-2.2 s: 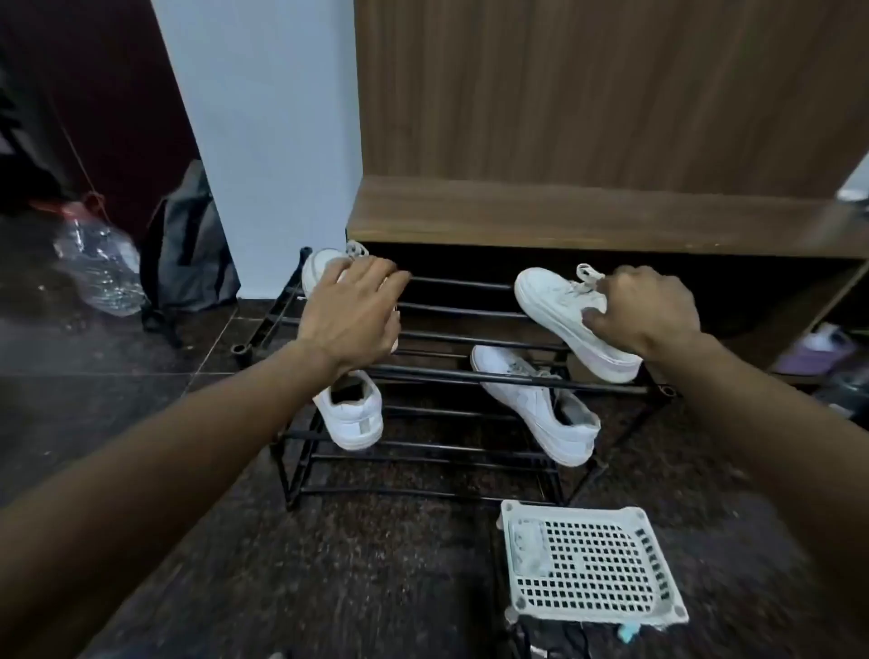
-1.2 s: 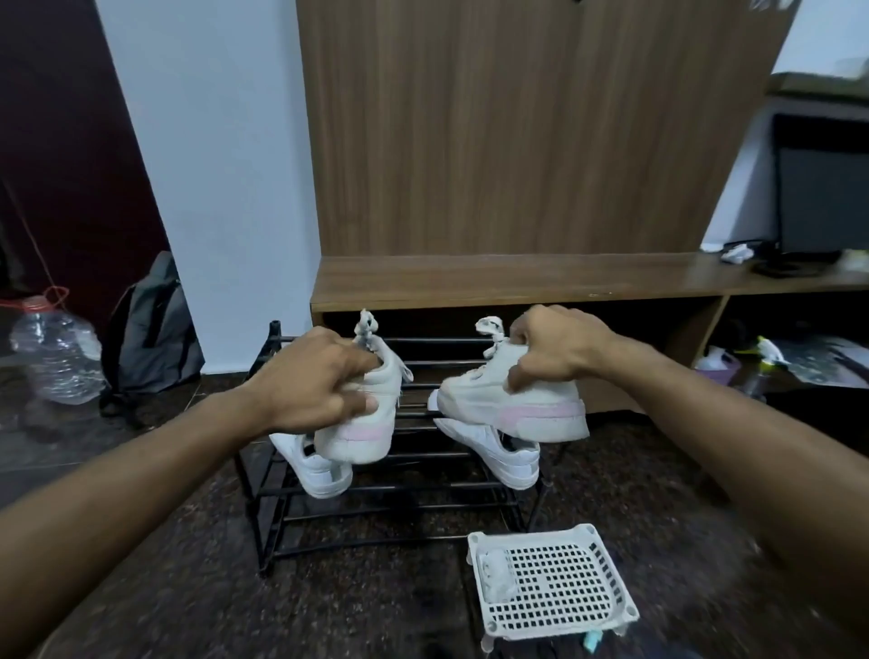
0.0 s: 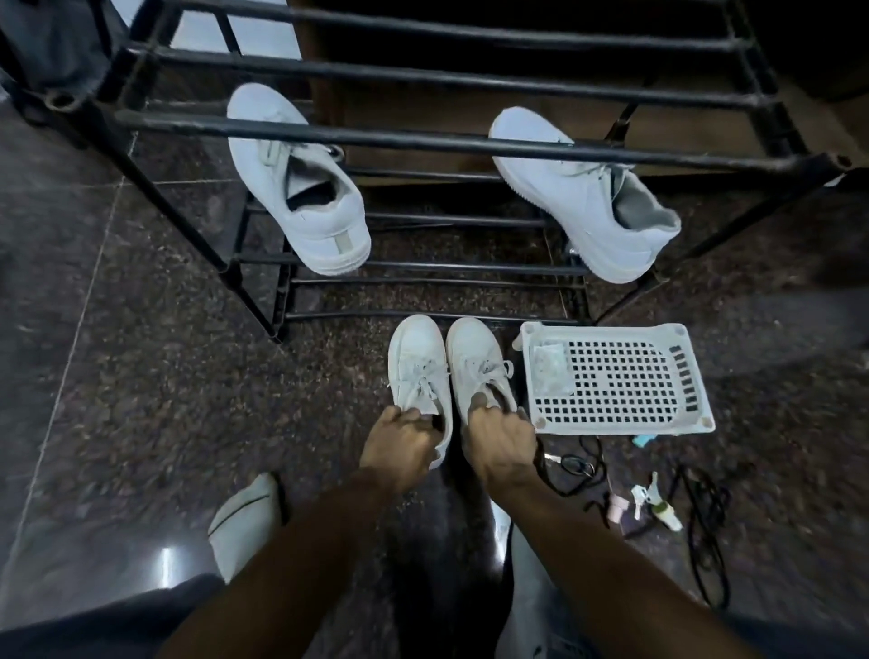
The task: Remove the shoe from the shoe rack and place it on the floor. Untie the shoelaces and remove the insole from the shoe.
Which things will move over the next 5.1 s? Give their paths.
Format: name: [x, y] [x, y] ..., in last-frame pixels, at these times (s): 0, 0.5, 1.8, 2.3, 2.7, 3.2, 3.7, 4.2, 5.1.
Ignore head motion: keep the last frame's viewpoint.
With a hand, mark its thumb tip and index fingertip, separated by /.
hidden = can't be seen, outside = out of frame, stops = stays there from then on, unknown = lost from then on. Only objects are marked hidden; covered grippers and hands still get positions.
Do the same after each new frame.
off-white sneaker with pink insole: [420, 380] [410, 398] stops
bright white lace-up sneaker: [299, 179] [299, 179] [294, 287] [233, 459] [225, 520] [254, 437] [268, 434] [252, 451] [265, 517]
bright white lace-up sneaker: [584, 194] [584, 194] [525, 291] [400, 441] [359, 469] [342, 407] [346, 408] [345, 409] [345, 420]
black insole: [311, 194] [311, 194] [309, 252] [279, 418] [283, 435] [286, 448] [286, 467] [274, 476] [303, 547]
left hand: [431, 454]/[427, 446] [442, 394]/[437, 396] [339, 343]/[310, 313] [297, 497]/[270, 486] [293, 546]/[274, 528] [294, 512]/[291, 487] [296, 515]/[297, 499] [296, 509]/[304, 495] [273, 548]/[274, 547]
right hand: [477, 426]/[482, 399] [498, 360]/[508, 359] [533, 279]/[537, 233] [356, 441]/[354, 393] [343, 469]/[348, 438] [322, 454]/[330, 441] [361, 503]/[342, 468] [357, 491]/[350, 478] [322, 596]/[313, 578]

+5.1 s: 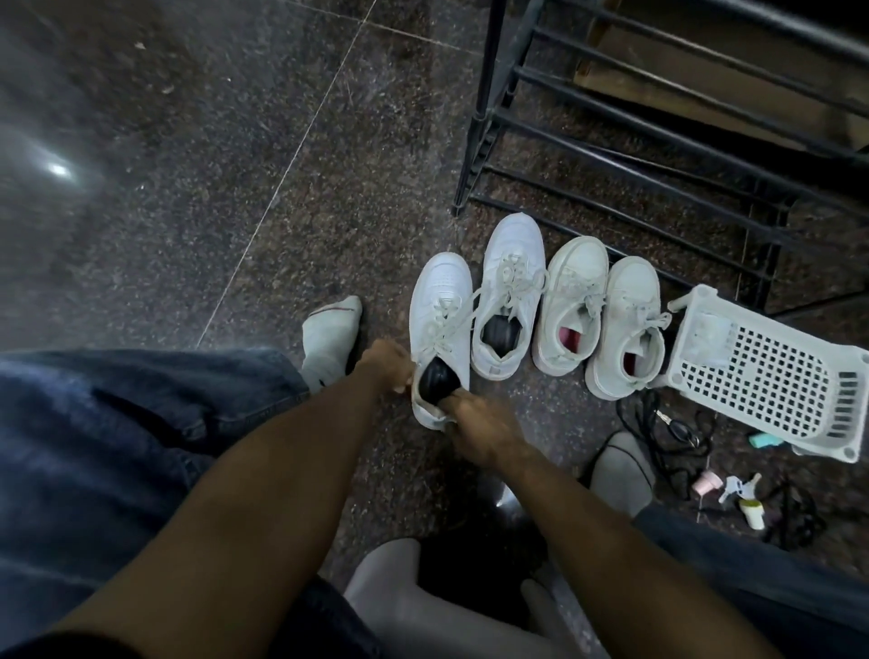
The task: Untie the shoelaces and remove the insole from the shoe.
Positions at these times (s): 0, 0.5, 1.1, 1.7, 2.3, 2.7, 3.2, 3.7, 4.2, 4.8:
bright white lace-up sneaker: [441, 338] [440, 370] [437, 373] [437, 394] stops
black insole: [437, 382] [436, 416] [434, 420] [436, 445] [436, 448] [436, 446] stops
left hand: [417, 372]/[414, 372] [442, 368]/[440, 369] [401, 276]/[400, 282] [424, 401]/[427, 400] [458, 257]/[452, 267] [420, 386]/[417, 391] [438, 403]/[431, 405] [442, 418]/[436, 414] [440, 380]/[438, 377] [413, 374]/[401, 359]
right hand: [447, 421]/[439, 407] [454, 442]/[448, 437] [464, 453]/[456, 442] [462, 431]/[466, 426] [461, 440]/[458, 426] [447, 415]/[438, 417] [440, 409]/[444, 406] [449, 416]/[446, 414] [457, 403]/[462, 401] [482, 404]/[496, 388]

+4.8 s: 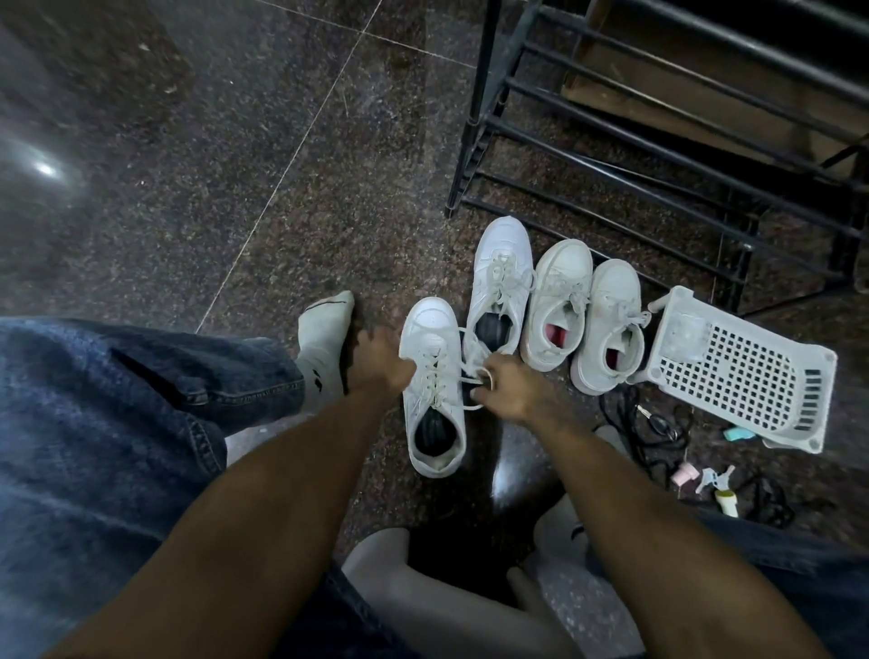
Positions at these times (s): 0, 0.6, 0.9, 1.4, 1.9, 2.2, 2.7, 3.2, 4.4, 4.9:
bright white lace-up sneaker: [433, 385] [437, 379] [440, 377] [437, 369] [439, 371] [438, 371] [438, 370] [440, 373] [421, 314] [419, 256]
black insole: [434, 433] [437, 426] [439, 416] [435, 421] [431, 420] [432, 419] [438, 420] [448, 422] [540, 442] [470, 424]
left hand: [406, 364]/[395, 350] [415, 407]/[403, 382] [403, 402]/[392, 385] [424, 406]/[421, 399] [413, 407]/[418, 401] [415, 406]/[420, 398] [430, 410]/[421, 417] [426, 416]/[410, 421] [392, 320]/[389, 324] [400, 296]/[390, 275]
right hand: [473, 392]/[486, 378] [464, 407]/[472, 402] [483, 396]/[492, 397] [425, 426]/[442, 424] [423, 418]/[438, 419] [413, 417]/[439, 418] [443, 413]/[453, 412] [450, 416]/[448, 414] [547, 441]/[557, 427] [488, 445]/[482, 428]

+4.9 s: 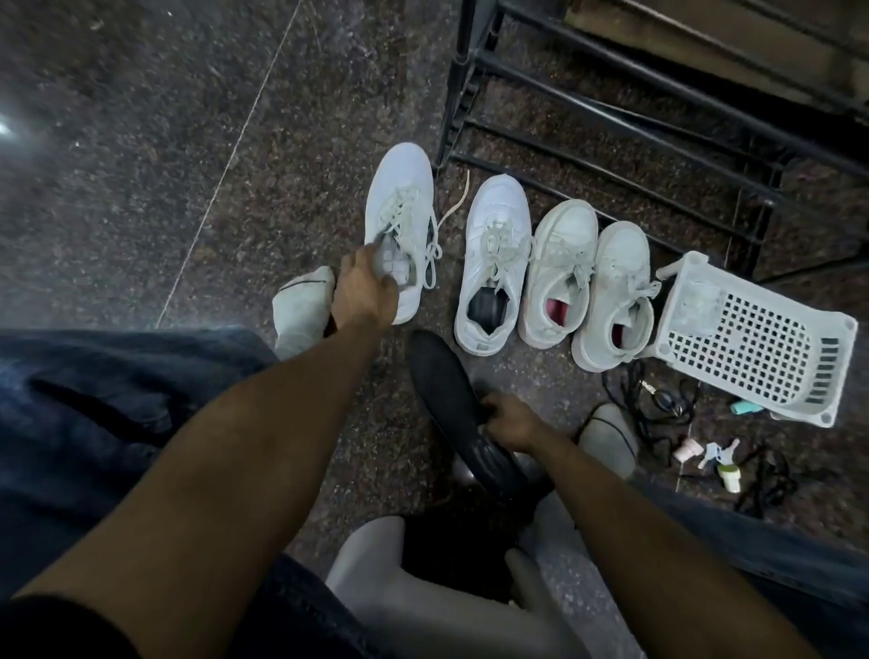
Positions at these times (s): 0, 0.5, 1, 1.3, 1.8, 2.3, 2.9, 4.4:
bright white lace-up sneaker: [493, 264] [493, 264] [492, 286] [491, 290] stops
black insole: [487, 308] [487, 308] [494, 335] stops
left hand: [383, 275]/[370, 251] [448, 296]/[454, 277] [468, 308]/[466, 313] [493, 287]/[475, 282] [490, 141]/[492, 143] [493, 310]/[491, 300] [481, 222]/[474, 214] [449, 234]/[444, 220]
right hand: [484, 432]/[478, 412] [523, 362]/[518, 323] [498, 360]/[508, 362] [494, 360]/[507, 362] [492, 360]/[508, 367] [511, 306]/[502, 291] [501, 307]/[499, 301] [543, 249]/[550, 234]

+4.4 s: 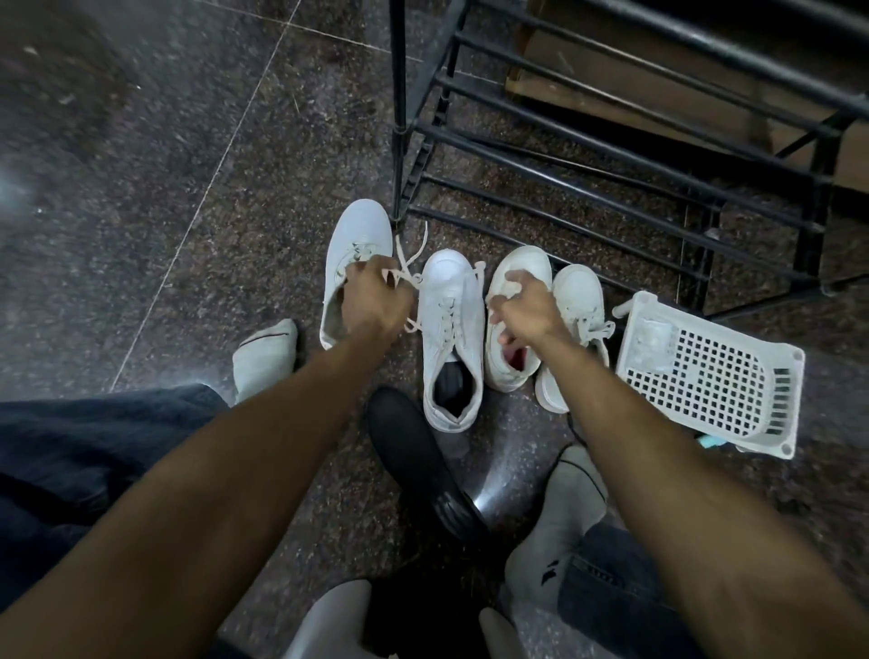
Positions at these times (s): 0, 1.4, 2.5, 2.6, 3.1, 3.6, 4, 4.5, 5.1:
black insole: [452, 387] [451, 395] [441, 377] [439, 370] [443, 365] [444, 365] [444, 377] [443, 384] [453, 416]
left hand: [402, 286]/[397, 272] [438, 366]/[439, 349] [442, 347]/[442, 346] stops
right hand: [493, 297]/[500, 282] [477, 386]/[480, 394] [449, 393]/[449, 389] [441, 387]/[447, 382] [429, 361]/[446, 371] [436, 358]/[441, 363] [461, 378]/[456, 371] [450, 378]/[449, 393] [475, 444]/[501, 440]

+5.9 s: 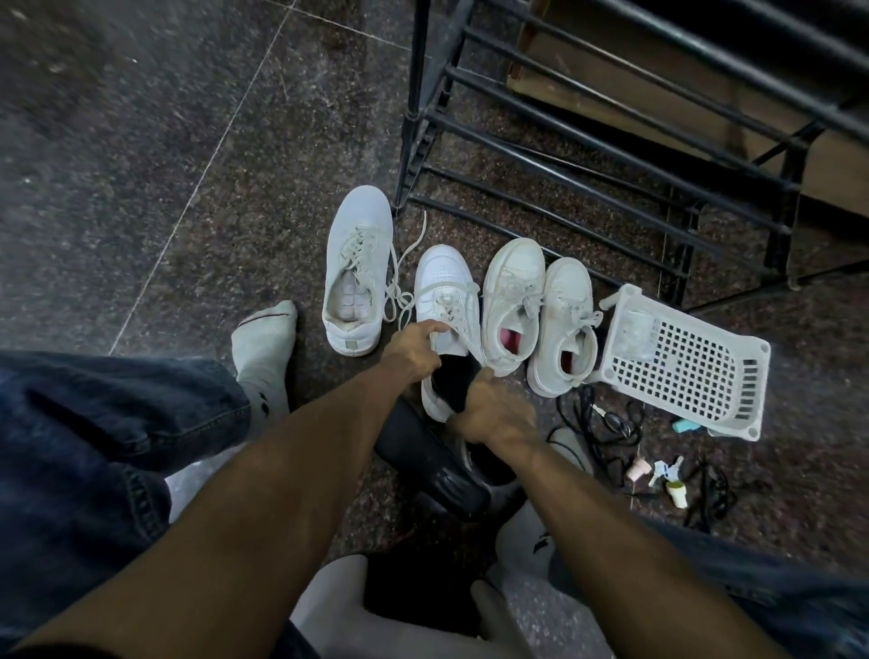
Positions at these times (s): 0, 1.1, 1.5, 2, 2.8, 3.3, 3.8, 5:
off-white sneaker with pink insole: [513, 306] [513, 306] [513, 306] [513, 306] [512, 300] [495, 373] stops
bright white lace-up sneaker: [448, 323] [435, 270] stops
black insole: [425, 459] [425, 459] [425, 459] [380, 442] [372, 403] stops
black insole: [470, 408] [506, 400] [451, 381] [438, 410] [481, 421] stops
left hand: [433, 362]/[445, 327] [413, 293]/[424, 248] [378, 382]/[368, 359] [346, 422]/[335, 420] [447, 354]/[456, 346] [461, 401]/[467, 396] [515, 380]/[495, 378] [499, 405]/[495, 386]
right hand: [451, 424]/[489, 378] [537, 459]/[523, 410] [449, 430]/[467, 372] [452, 446]/[448, 428] [510, 366]/[513, 332] [511, 409]/[513, 426] [514, 420]/[526, 403] [539, 378]/[537, 376]

